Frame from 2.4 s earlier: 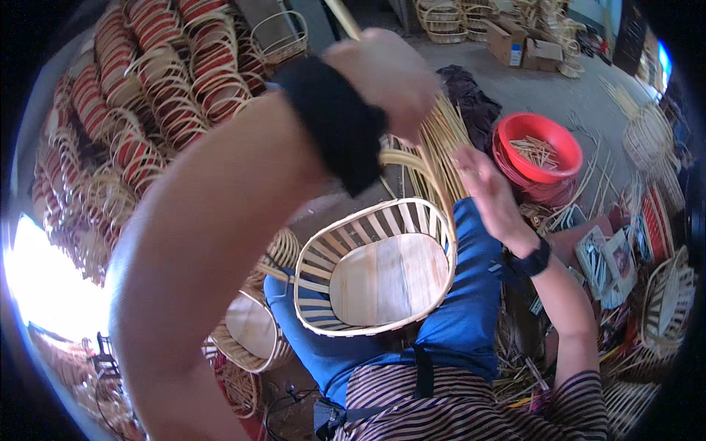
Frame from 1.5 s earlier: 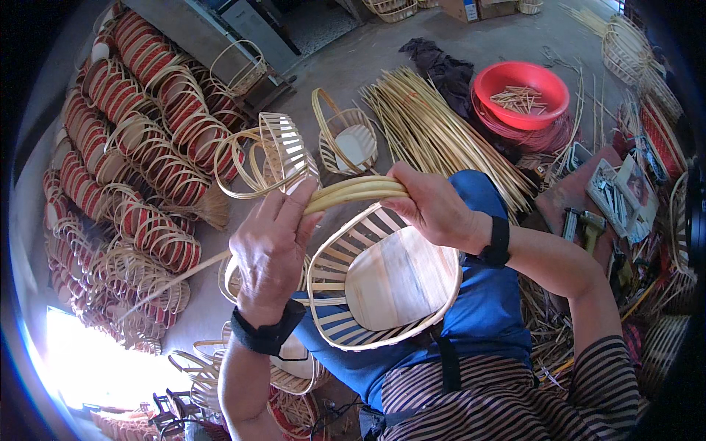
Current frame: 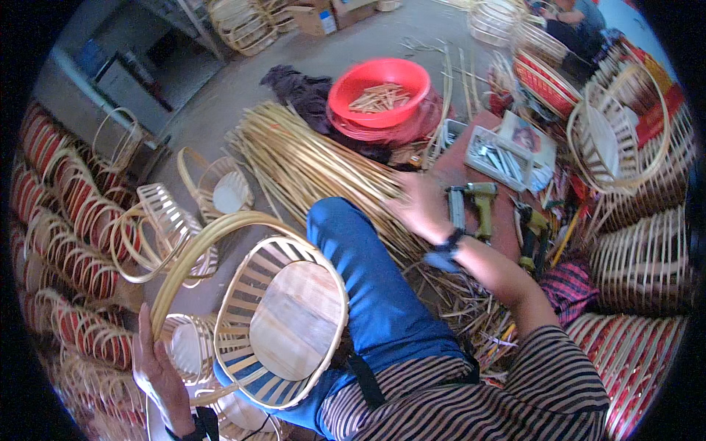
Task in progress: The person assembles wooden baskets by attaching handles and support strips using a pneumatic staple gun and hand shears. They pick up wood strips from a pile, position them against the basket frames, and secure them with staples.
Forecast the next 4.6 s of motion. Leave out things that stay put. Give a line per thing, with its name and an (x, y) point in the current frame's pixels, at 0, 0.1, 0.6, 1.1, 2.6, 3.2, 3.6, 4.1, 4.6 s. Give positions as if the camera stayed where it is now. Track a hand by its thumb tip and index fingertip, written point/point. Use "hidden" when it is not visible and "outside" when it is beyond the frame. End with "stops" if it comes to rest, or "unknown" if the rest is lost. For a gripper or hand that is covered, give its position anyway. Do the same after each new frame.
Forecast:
oval wooden basket with handle: (281, 318) (277, 323) (279, 325) (272, 332) (241, 331) (253, 340) (253, 338) (250, 368) (265, 353)
green staple gun with silver magazine: (474, 205) (469, 209) (464, 189) (306, 266) (318, 252) (326, 269) (323, 270) (286, 324) (280, 340)
left hand: (162, 327)/(147, 295) (164, 332)/(150, 299) (193, 302)/(179, 266) (209, 284)/(191, 251) (158, 296)/(151, 268) (200, 274)/(183, 240) (202, 270)/(181, 240) (176, 281)/(156, 241) (186, 274)/(165, 261)
right hand: (393, 189)/(405, 171) (464, 197)/(478, 192) (461, 189)/(466, 182) (345, 272)/(336, 258) (346, 271)/(316, 240) (339, 303)/(312, 291) (333, 295)/(314, 294) (302, 308)/(292, 301) (205, 344)/(139, 259)

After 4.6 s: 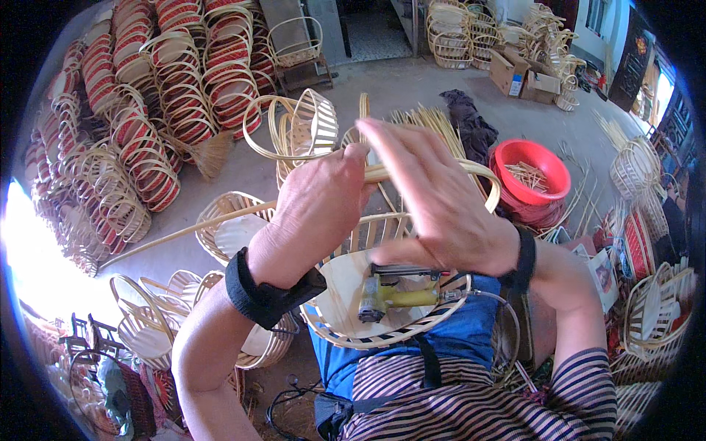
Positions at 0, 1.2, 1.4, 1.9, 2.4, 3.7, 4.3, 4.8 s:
oval wooden basket with handle: (381, 281) (390, 278) (390, 279) (394, 275) (395, 275) (413, 275) (407, 278) (369, 249)
green staple gun with silver magazine: (392, 294) (392, 294) (392, 294) (392, 294) (392, 272) (446, 247) (420, 253) (538, 286)
left hand: (372, 174)/(360, 150) (355, 259)/(351, 244) (347, 251)/(343, 246) (341, 231)/(335, 220) (333, 222)/(334, 222) (395, 195)/(381, 191) (392, 191)/(376, 186) (303, 211)/(303, 220)
right hand: (372, 233)/(376, 128) (371, 212)/(359, 149) (364, 212)/(360, 155) (356, 211)/(377, 173) (414, 286)/(411, 251) (467, 273)/(461, 227) (460, 281)/(456, 210) (544, 279)/(541, 279)

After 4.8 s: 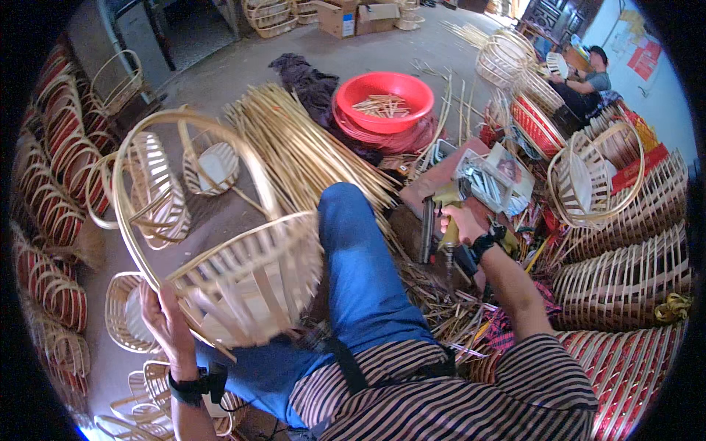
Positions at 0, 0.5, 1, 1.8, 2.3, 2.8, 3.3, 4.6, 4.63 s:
oval wooden basket with handle: (243, 276) (251, 279) (277, 279) (283, 271) (283, 293) (273, 284) (252, 283) (265, 267) (266, 265)
green staple gun with black grip: hidden (493, 242) (515, 232) (363, 292) (325, 257) (435, 241) (473, 253) (479, 281) (479, 281)
white-handled hand shears: hidden hidden hidden (504, 239) (504, 239) (504, 239) (504, 239) (407, 213) (404, 219)
left hand: (164, 280)/(174, 285) (222, 253)/(206, 262) (303, 273)/(265, 221) (311, 271)/(271, 211) (308, 276)/(237, 224) (272, 273)/(208, 231) (224, 284)/(182, 241) (249, 236)/(206, 206) (249, 235)/(206, 206)
right hand: (447, 200)/(445, 201) (486, 223)/(494, 224) (503, 225)/(507, 214) (380, 307)/(368, 292) (350, 269)/(333, 250) (435, 242)/(432, 226) (482, 259)/(490, 238) (420, 221)/(427, 205) (413, 229)/(419, 210)

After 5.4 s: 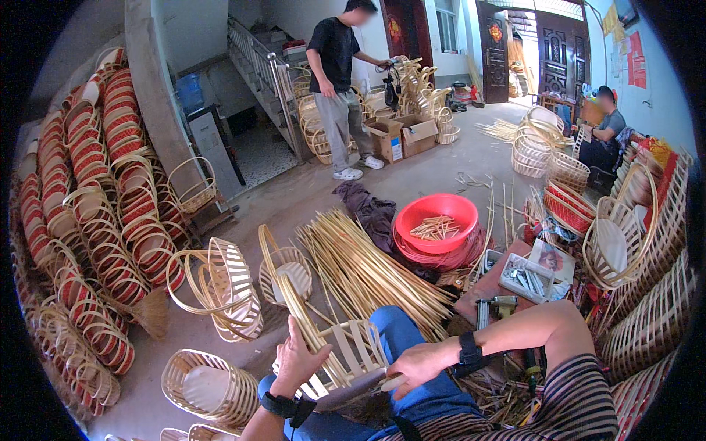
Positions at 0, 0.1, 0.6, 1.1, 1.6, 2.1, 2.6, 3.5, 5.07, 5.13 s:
oval wooden basket with handle: (336, 358) (338, 358) (339, 360) (339, 360) (339, 362) (340, 359) (339, 360) (258, 397) (271, 404) (261, 406)
white-handled hand shears: (384, 385) (383, 384) (380, 382) (376, 379) (372, 380) (408, 365) (405, 365) (383, 380) (392, 401) (428, 358)
left hand: (337, 340)/(292, 306) (337, 340)/(292, 306) (337, 342)/(293, 306) (337, 341)/(293, 306) (340, 341)/(294, 307) (354, 330)/(303, 296) (354, 327)/(305, 293) (200, 432)/(212, 424) (208, 439)/(215, 432) (207, 440)/(214, 434)
right hand: (403, 392)/(403, 372) (402, 390)/(401, 370) (400, 389)/(402, 370) (393, 387)/(396, 368) (390, 390)/(388, 374) (431, 372)/(427, 356) (427, 367)/(422, 347) (403, 372)/(387, 391) (423, 379)/(418, 390) (449, 351)/(442, 358)

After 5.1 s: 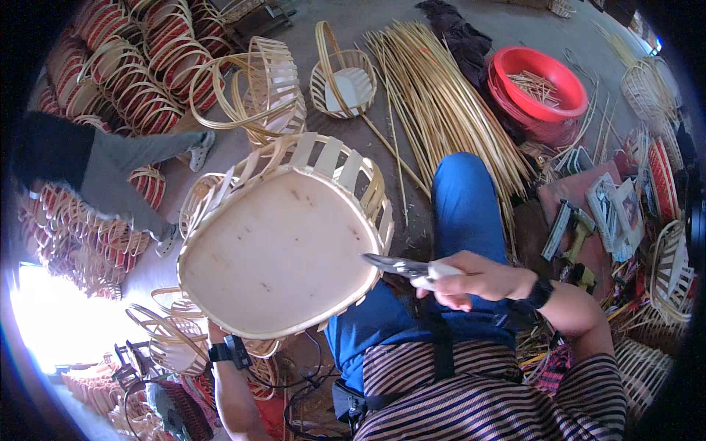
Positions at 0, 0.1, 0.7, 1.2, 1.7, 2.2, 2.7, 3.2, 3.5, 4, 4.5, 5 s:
oval wooden basket with handle: (284, 237) (273, 239) (221, 270) (120, 365) (152, 357) (153, 339) stops
white-handled hand shears: (417, 270) (473, 229) hidden hidden hidden (560, 196) hidden hidden hidden hidden hidden hidden
long wood strip: hidden hidden hidden hidden hidden hidden hidden hidden (450, 114) (450, 83) (358, 80) (322, 176)
left hand: (213, 286)/(222, 276) (212, 288)/(220, 278) (184, 273)/(192, 256) (126, 384)/(115, 381) (173, 351)/(168, 346) (179, 314)/(171, 309) (289, 259)/(294, 256) (285, 248)/(289, 250) (295, 243)/(300, 243) (320, 182)/(327, 178) (271, 162)/(259, 139) (257, 207)/(251, 211)
right hand: (462, 260)/(449, 267) (499, 234)/(486, 236) (416, 238)/(415, 226) (395, 241)/(392, 230) (432, 210)/(431, 199) (548, 180)/(550, 168) (476, 208)/(481, 197) (486, 189)/(490, 179) (490, 183)/(498, 187) (526, 197)/(524, 194) (512, 169)/(514, 165) (452, 134)/(460, 127)

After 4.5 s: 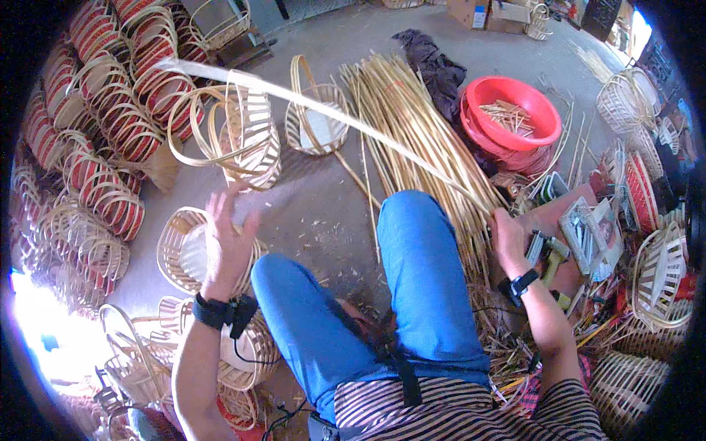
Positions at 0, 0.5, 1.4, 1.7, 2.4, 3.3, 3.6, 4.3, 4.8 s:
green staple gun with black grip: (559, 301) (559, 301) (559, 301) (559, 301) (559, 301) (559, 301) (559, 301) (555, 295) (537, 290)
long wood strip: (347, 119) (308, 219) (314, 233) (418, 73) (384, 101) (323, 167) (287, 143) (318, 177) (337, 184)
oval slatted basket frame: (193, 249) (193, 249) (193, 249) (206, 253) (220, 204) (348, 254) (350, 247) (355, 257) (360, 262)
left hand: (259, 203)/(248, 179) (244, 244)/(238, 247) (337, 214)/(326, 208) (260, 241)/(241, 231) (184, 200)/(179, 205) (360, 199)/(336, 185) (353, 229)/(321, 164) (362, 238)/(359, 183) (377, 236)/(369, 170)
right hand: (497, 209)/(499, 205) (437, 178)/(445, 171) (475, 198)/(476, 208) (515, 178)/(512, 179) (503, 209)/(492, 199) (382, 287)/(381, 302) (357, 257)/(355, 277) (545, 291)/(552, 297) (538, 294)/(537, 291)

